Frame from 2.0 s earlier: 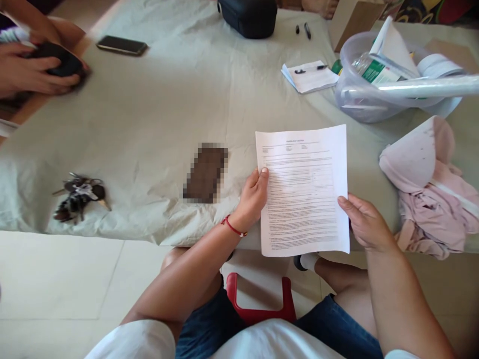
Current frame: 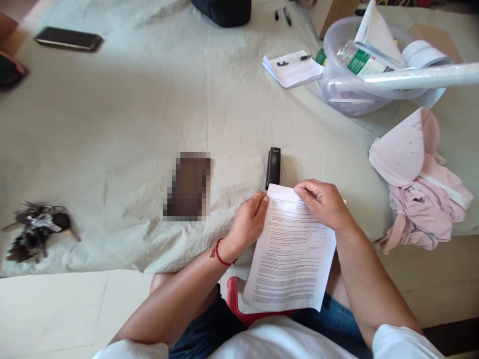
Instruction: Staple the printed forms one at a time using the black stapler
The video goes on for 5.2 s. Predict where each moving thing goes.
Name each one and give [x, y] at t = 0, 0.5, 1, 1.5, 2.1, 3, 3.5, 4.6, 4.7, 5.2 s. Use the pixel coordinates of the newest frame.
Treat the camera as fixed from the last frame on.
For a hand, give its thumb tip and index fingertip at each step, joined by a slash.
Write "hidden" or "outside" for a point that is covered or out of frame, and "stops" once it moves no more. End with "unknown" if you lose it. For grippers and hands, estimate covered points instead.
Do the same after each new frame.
stack of printed forms: [292, 248] [290, 259] [288, 257] [303, 249] [305, 250] [300, 240] [294, 240] [292, 243] [293, 241] [295, 238]
left hand: [271, 194]/[266, 211] [264, 198]/[263, 211] [263, 198]/[256, 209] [264, 200]/[255, 208] [260, 204]/[252, 209] [261, 205]/[256, 213] [258, 201]/[249, 208] [258, 200]/[263, 208] [257, 200]/[263, 207] [255, 197]/[261, 206]
right hand: [296, 188]/[295, 198] [289, 191]/[293, 203] [289, 190]/[289, 200] [290, 184]/[292, 193] [288, 185]/[290, 193] [290, 176]/[293, 184] [289, 177]/[292, 185] [302, 184]/[298, 185] [307, 185]/[307, 187] [325, 183]/[328, 182]

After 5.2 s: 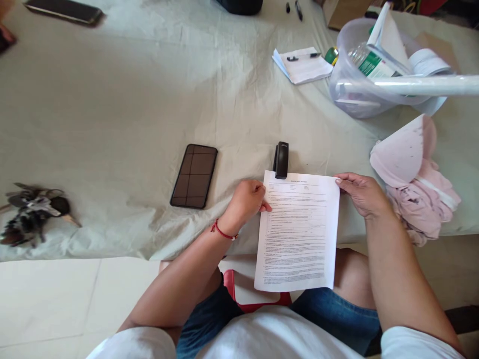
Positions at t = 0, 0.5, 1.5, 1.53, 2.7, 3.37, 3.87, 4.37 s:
stack of printed forms: [299, 231] [300, 229] [304, 236] [303, 234] [297, 226] [299, 228] [295, 228] [295, 271]
left hand: [261, 191]/[268, 199] [264, 189]/[266, 197] [264, 192]/[265, 200] [264, 192]/[265, 200] [266, 199]/[265, 208] [266, 207]/[257, 219] [263, 211]/[256, 215] [270, 237]/[255, 242]
right hand: [329, 180]/[331, 180] [331, 179]/[330, 181] [329, 192]/[332, 192] [329, 192]/[332, 192] [329, 192]/[333, 194] [329, 202]/[326, 201] [325, 203]/[322, 201] unknown

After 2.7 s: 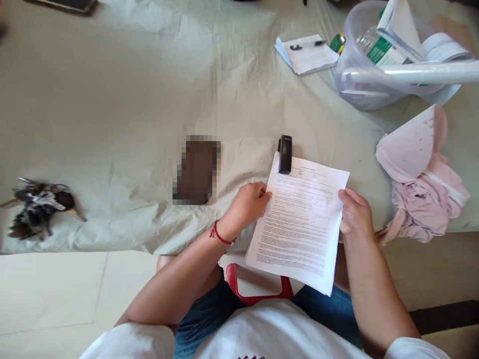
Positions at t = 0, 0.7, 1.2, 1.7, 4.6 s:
stack of printed forms: [299, 221] [302, 223] [298, 223] [298, 266] [306, 204]
left hand: [268, 194]/[268, 203] [268, 202]/[259, 214] [265, 206]/[259, 210] [272, 232]/[257, 237] [269, 185]/[263, 199]
right hand: [333, 187]/[337, 189] [333, 197]/[329, 196] [329, 199]/[326, 197] unknown

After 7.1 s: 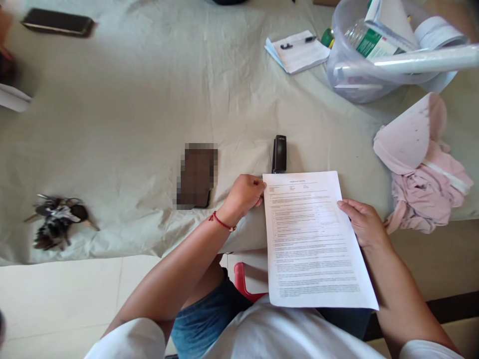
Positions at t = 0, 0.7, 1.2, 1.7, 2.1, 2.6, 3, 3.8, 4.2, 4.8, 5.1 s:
stack of printed forms: [314, 239] [306, 227] [304, 227] [305, 228] [305, 226] [304, 226] [304, 228] [297, 240] [302, 240] [285, 208] [297, 203]
left hand: [263, 188]/[261, 194] [265, 185]/[266, 190] [265, 184]/[266, 190] [267, 185]/[268, 189] [267, 186]/[267, 190] [267, 184]/[267, 188] [265, 186]/[267, 190] [258, 198]/[259, 205] [272, 217]/[270, 221] [267, 227]/[271, 230] [266, 219]/[268, 218]
right hand: [333, 201]/[332, 204] [336, 200]/[334, 202] [301, 185]/[286, 161] [302, 184]/[276, 165] [299, 184]/[276, 164] [296, 184]/[275, 167] [303, 164]/[292, 153] [314, 188]/[310, 183] [322, 187]/[319, 186] [318, 184]/[309, 175] [317, 192]/[309, 182]

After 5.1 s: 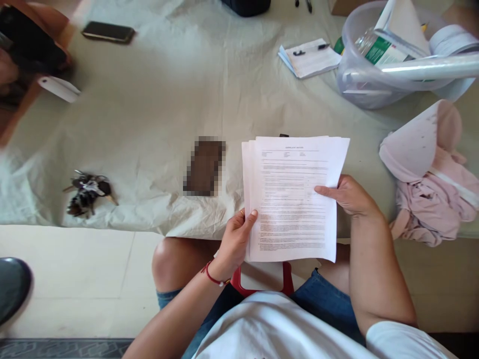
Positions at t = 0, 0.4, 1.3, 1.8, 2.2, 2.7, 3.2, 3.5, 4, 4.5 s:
stack of printed forms: [293, 198] [301, 193] [308, 188] [305, 184] [320, 182] [308, 186] [303, 184] [304, 183] [312, 179] [319, 175]
left hand: [261, 209]/[264, 211] [261, 211]/[250, 223] [253, 202]/[244, 192] [258, 201]/[247, 193] [249, 206]/[255, 209] [258, 203]/[259, 210] [258, 199]/[250, 208] [254, 198]/[250, 207] [253, 201]/[244, 202] [249, 205]/[251, 197]
right hand: [313, 189]/[308, 180] [321, 187]/[318, 177] [329, 180]/[327, 168] [327, 180]/[326, 169] [349, 175]/[351, 163] [326, 178]/[325, 169] [326, 180]/[324, 169] [327, 180]/[326, 168] [342, 173]/[345, 162] [351, 168]/[358, 155]

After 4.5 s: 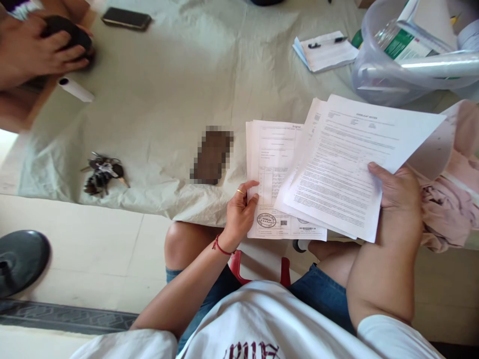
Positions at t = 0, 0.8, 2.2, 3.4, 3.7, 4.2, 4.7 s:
stack of printed forms: [329, 171] [333, 171] [315, 179] [316, 180] [329, 173] [327, 177] [312, 183]
left hand: [257, 196]/[258, 188] [254, 198]/[263, 201] [260, 192]/[257, 208] [264, 190]/[259, 199] [260, 190]/[259, 198] [263, 192]/[260, 195] [260, 189]/[262, 204]
right hand: [363, 165]/[371, 152] [364, 167]/[372, 155] [337, 173]/[339, 160] [341, 170]/[344, 161] [364, 166]/[375, 153] [358, 168]/[364, 156] [334, 173]/[336, 168]

